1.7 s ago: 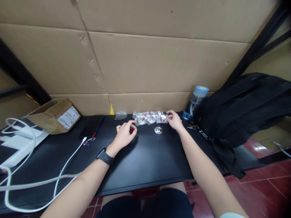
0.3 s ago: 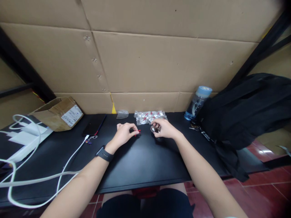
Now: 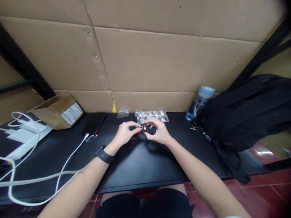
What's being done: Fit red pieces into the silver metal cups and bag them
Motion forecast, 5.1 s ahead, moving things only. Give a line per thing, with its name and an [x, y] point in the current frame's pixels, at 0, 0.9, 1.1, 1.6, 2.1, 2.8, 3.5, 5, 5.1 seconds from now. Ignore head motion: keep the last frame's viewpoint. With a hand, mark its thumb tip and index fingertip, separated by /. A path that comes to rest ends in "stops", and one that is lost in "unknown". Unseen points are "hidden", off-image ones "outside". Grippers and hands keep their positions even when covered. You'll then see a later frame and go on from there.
silver metal cup: [146, 128] [141, 125] [143, 128] [150, 133] [147, 133] stops
silver metal cup: hidden hidden hidden hidden [159, 131] [159, 133] [158, 132] [146, 129] [145, 129]
small red piece: [140, 130] [141, 128] [144, 129] [152, 131] [152, 132] [152, 132] [152, 132] hidden hidden
left hand: [142, 129]/[141, 128] [141, 127]/[143, 127] [145, 131]/[148, 125] [140, 136]/[140, 133] [140, 131]/[140, 132] [140, 128]/[140, 129] [141, 129]/[140, 129] [142, 128]/[143, 129] [142, 128]/[143, 128]
right hand: [147, 133]/[145, 124] [145, 128]/[145, 130] [147, 129]/[147, 130] [152, 128]/[152, 127] [161, 136]/[158, 127] [160, 138]/[160, 131] [162, 137]/[154, 131] [146, 127]/[146, 133] [145, 128]/[146, 133]

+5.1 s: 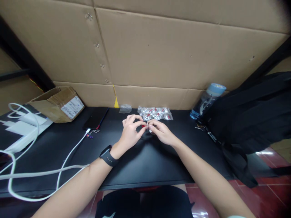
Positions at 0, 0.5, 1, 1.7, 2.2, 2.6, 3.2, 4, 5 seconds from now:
silver metal cup: [153, 132] [153, 132] [147, 128] [148, 127] [153, 128] [160, 125] [161, 126] [160, 132] [150, 132]
silver metal cup: [149, 127] [152, 130] [152, 131] [150, 127] [153, 126] [158, 124] [161, 127] [160, 132] hidden
small clear plastic bag: [125, 109] [125, 109] [125, 109] [125, 109] [125, 109] [134, 118] [141, 122] [146, 129] [146, 131]
left hand: [145, 125]/[146, 125] [151, 132]/[151, 129] [146, 126]/[146, 128] [146, 127]/[146, 128] [130, 119]/[129, 113] [142, 133]/[142, 130] [141, 134]/[148, 129] [144, 143]/[152, 139] [141, 144]/[152, 144]
right hand: [149, 126]/[149, 131] [150, 125]/[151, 131] [155, 130]/[154, 130] [149, 126]/[146, 121] [150, 129]/[149, 122] [154, 128]/[151, 122] [156, 130]/[152, 125] [157, 139]/[152, 132] [153, 134]/[150, 129]

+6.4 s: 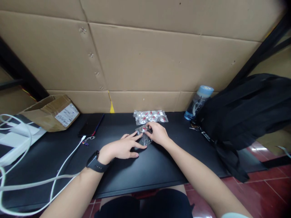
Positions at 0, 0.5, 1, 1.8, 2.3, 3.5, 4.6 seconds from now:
silver metal cup: [144, 129] [143, 129] [145, 129] [143, 131] [149, 124] hidden hidden
small clear plastic bag: [144, 136] [145, 137] [144, 130] [144, 130] [149, 124] [148, 129] [148, 129]
left hand: [137, 156]/[147, 148] [140, 139]/[141, 136] [136, 133]/[136, 136] [140, 131]/[140, 125] [143, 137]/[145, 134] [114, 150]/[116, 141] [123, 148]/[120, 137]
right hand: [146, 133]/[145, 128] [151, 134]/[149, 132] [151, 128]/[152, 129] [147, 132]/[144, 126] [154, 123]/[152, 122] [176, 143]/[175, 136] [170, 140]/[170, 132]

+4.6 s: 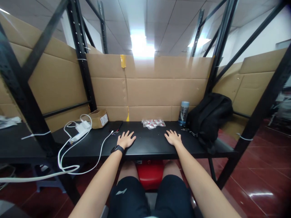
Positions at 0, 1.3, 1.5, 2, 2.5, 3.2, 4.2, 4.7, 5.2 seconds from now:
small clear plastic bag: [151, 126] [150, 125] [150, 124] [150, 126] [146, 120] [134, 120] [135, 116] stops
left hand: [136, 136]/[133, 132] [137, 124]/[139, 122] [142, 125]/[143, 124] [147, 123]/[146, 128] [143, 122]/[142, 121] [137, 125]/[136, 124] [139, 120]/[140, 124] [141, 119]/[142, 122] [141, 121]/[142, 125]
right hand: [166, 134]/[167, 131] [154, 129]/[150, 126] [153, 129]/[151, 125] [152, 122]/[153, 126] [156, 117]/[155, 116] [163, 116]/[162, 120] [163, 127]/[161, 124] [161, 121]/[162, 125] [157, 121]/[158, 124]

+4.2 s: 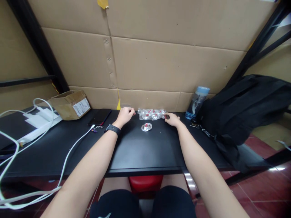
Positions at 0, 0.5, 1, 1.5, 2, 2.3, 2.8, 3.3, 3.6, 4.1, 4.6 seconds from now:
small clear plastic bag: hidden [159, 114] [158, 122] [159, 115] [157, 113] [154, 114] [127, 109] [125, 108] stops
left hand: [133, 110]/[135, 116] [136, 109]/[138, 113] [136, 113]/[137, 118] [138, 109]/[138, 116] [142, 115]/[146, 112] [151, 120]/[155, 119] [128, 112]/[130, 110] [129, 114]/[130, 112] [129, 115]/[129, 111] [137, 113]/[138, 110] [147, 120]/[148, 111]
right hand: [166, 120]/[163, 115] [165, 114]/[165, 118] [160, 114]/[160, 118] [165, 107]/[164, 112] [164, 106]/[163, 111] [157, 108]/[156, 112] [155, 113]/[154, 111] [158, 121]/[153, 115] [157, 117]/[155, 117] [160, 112]/[158, 113] [152, 112]/[151, 118]

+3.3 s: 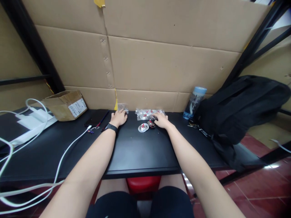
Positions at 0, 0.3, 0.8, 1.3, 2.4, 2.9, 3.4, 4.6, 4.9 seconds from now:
small clear plastic bag: hidden hidden [144, 115] [147, 116] [147, 112] [146, 114] [150, 112] [120, 108] [120, 108]
left hand: [127, 115]/[127, 113] [127, 115]/[127, 111] [135, 113]/[136, 111] [145, 120]/[146, 111] [144, 113]/[141, 108] [147, 116]/[147, 108] [148, 125]/[151, 116] [126, 114]/[126, 112] [127, 114]/[126, 112]
right hand: [156, 121]/[151, 116] [155, 117]/[153, 118] [158, 112]/[156, 114] [150, 112]/[149, 119] [152, 110]/[155, 104] [150, 115]/[148, 111] [152, 115]/[152, 107] [150, 118]/[148, 114] [149, 119]/[147, 117]

